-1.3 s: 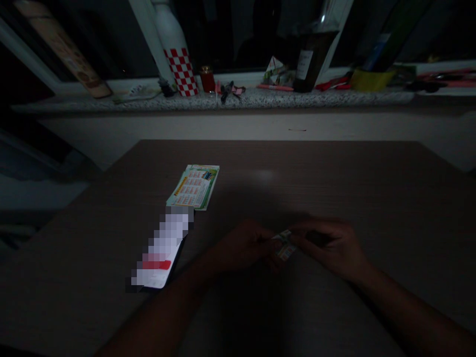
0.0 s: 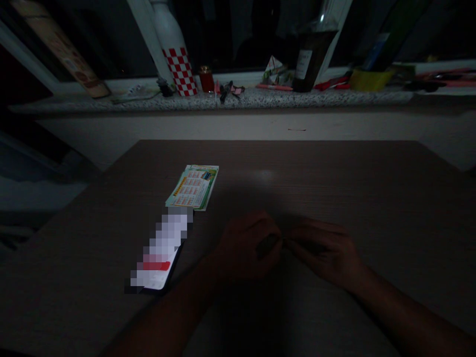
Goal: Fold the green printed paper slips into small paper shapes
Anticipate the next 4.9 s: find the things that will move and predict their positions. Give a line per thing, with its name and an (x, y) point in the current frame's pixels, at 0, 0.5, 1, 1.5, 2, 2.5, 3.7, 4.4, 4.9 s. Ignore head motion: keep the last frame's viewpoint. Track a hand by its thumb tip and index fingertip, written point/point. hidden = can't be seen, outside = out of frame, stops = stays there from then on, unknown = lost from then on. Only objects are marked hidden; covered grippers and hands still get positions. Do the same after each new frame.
folded green printed paper slip: (285, 242) (285, 245) (295, 228) (286, 227) (281, 223) (279, 219) (282, 223) stops
left hand: (280, 244)/(280, 241) (276, 246)/(276, 245) (268, 229)/(267, 226) (279, 232)/(278, 225) (278, 237)/(277, 220) (270, 226)/(275, 221) (275, 226)/(277, 227) (277, 221)/(276, 224) (278, 220)/(273, 223)
right hand: (290, 244)/(284, 244) (290, 248)/(283, 249) (300, 217)/(305, 218) (296, 222)/(297, 222) (296, 225)/(291, 220) (289, 229)/(282, 222) (294, 226)/(290, 228) (296, 220)/(294, 225) (293, 220)/(296, 227)

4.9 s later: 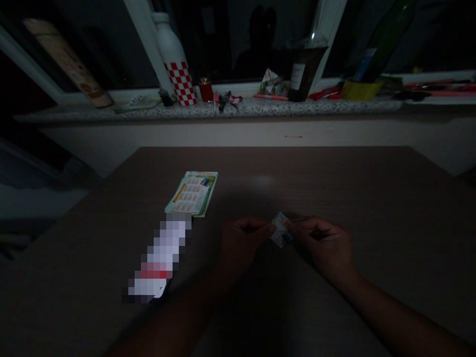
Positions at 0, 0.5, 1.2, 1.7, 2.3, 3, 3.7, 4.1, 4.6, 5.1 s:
folded green printed paper slip: (281, 229) (281, 231) (280, 238) (281, 238) (277, 236) (293, 236) (292, 232) (290, 228) (289, 226) (284, 221)
left hand: (275, 226)/(270, 229) (275, 228)/(265, 227) (276, 226)/(276, 231) (276, 227)/(275, 234) (272, 223)/(270, 232) (278, 236)/(277, 246) (276, 233)/(275, 245) (274, 229)/(272, 241) (273, 228)/(273, 241) (278, 238)/(280, 241)
right hand: (290, 226)/(293, 233) (289, 226)/(294, 234) (278, 243)/(279, 242) (278, 245)/(281, 247) (287, 231)/(283, 240) (291, 237)/(291, 253) (289, 241)/(300, 259) (289, 243)/(291, 255) (290, 241)/(295, 255) (291, 229)/(291, 234)

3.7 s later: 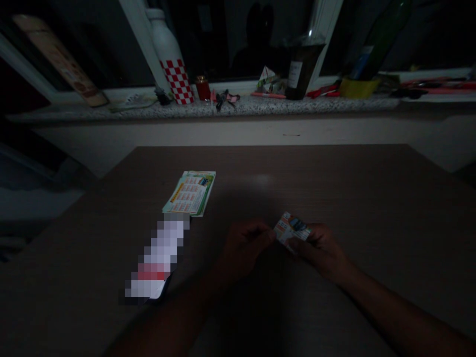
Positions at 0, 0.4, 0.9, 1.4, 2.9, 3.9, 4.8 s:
folded green printed paper slip: (291, 231) (288, 227) (288, 224) (282, 220) (279, 225) (280, 223) (280, 228)
left hand: (275, 232)/(274, 243) (272, 228)/(271, 240) (271, 227)/(272, 240) (277, 237)/(278, 240) (273, 238)/(273, 227) (274, 227)/(270, 232) (276, 233)/(272, 221)
right hand: (288, 240)/(299, 257) (288, 242)/(290, 254) (288, 240)/(294, 254) (290, 227)/(289, 233) (288, 234)/(287, 227) (286, 226)/(292, 235) (284, 230)/(295, 235)

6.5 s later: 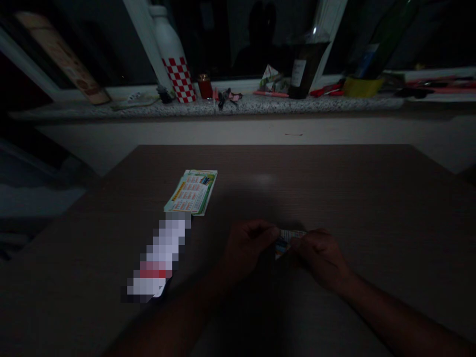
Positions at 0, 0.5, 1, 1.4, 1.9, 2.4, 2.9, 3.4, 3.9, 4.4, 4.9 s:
right hand: (291, 239)/(299, 269) (299, 233)/(299, 266) (292, 244)/(301, 273) (287, 251)/(303, 275) (283, 254)/(302, 271) (284, 254)/(295, 273) (290, 243)/(279, 254) (289, 244)/(282, 256) (288, 241)/(286, 253) (282, 246)/(285, 251) (285, 245)/(285, 249)

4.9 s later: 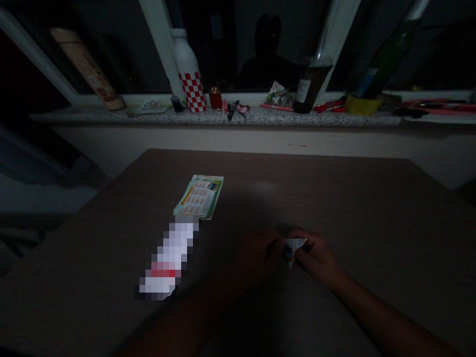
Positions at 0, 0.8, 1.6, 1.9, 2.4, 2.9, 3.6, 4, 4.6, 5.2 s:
folded green printed paper slip: (293, 249) (289, 247) (282, 243) (280, 242) (275, 229) (274, 231) (278, 230) (278, 236) (279, 237) (279, 245)
left hand: (285, 242)/(286, 253) (284, 238)/(286, 241) (282, 240)/(278, 242) (279, 235)/(275, 242) (274, 225)/(271, 235) (272, 231)/(269, 236) (282, 238)/(280, 247) (282, 237)/(283, 248) (278, 230)/(278, 245) (275, 233)/(272, 241)
right hand: (289, 251)/(289, 255) (284, 244)/(284, 241) (272, 242)/(279, 249) (271, 244)/(277, 244) (276, 236)/(272, 235) (278, 229)/(272, 234) (283, 225)/(279, 234) (281, 228)/(280, 239) (280, 225)/(275, 236) (277, 229)/(278, 240)

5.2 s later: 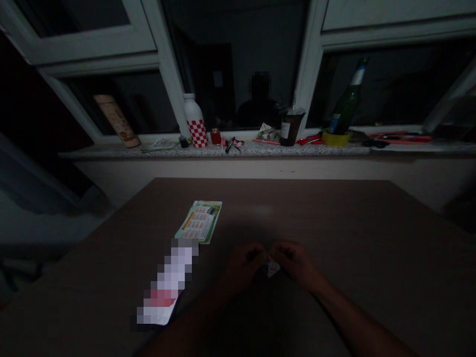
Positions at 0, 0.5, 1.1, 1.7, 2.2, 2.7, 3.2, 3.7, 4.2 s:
folded green printed paper slip: (272, 266) (272, 263) (270, 258) (268, 258) (269, 261) (271, 261) (270, 260) (269, 254) (272, 261)
left hand: (268, 253)/(267, 262) (269, 254)/(267, 263) (267, 247)/(267, 260) (266, 248)/(263, 261) (266, 248)/(265, 258) (268, 254)/(270, 261) (262, 246)/(264, 254) (266, 252)/(268, 255) (267, 259)/(266, 262)
right hand: (269, 250)/(272, 261) (269, 251)/(272, 261) (270, 245)/(270, 259) (267, 245)/(271, 260) (268, 247)/(273, 261) (273, 257)/(273, 261) (279, 261)/(282, 266) (271, 255)/(272, 260) (271, 257)/(270, 263)

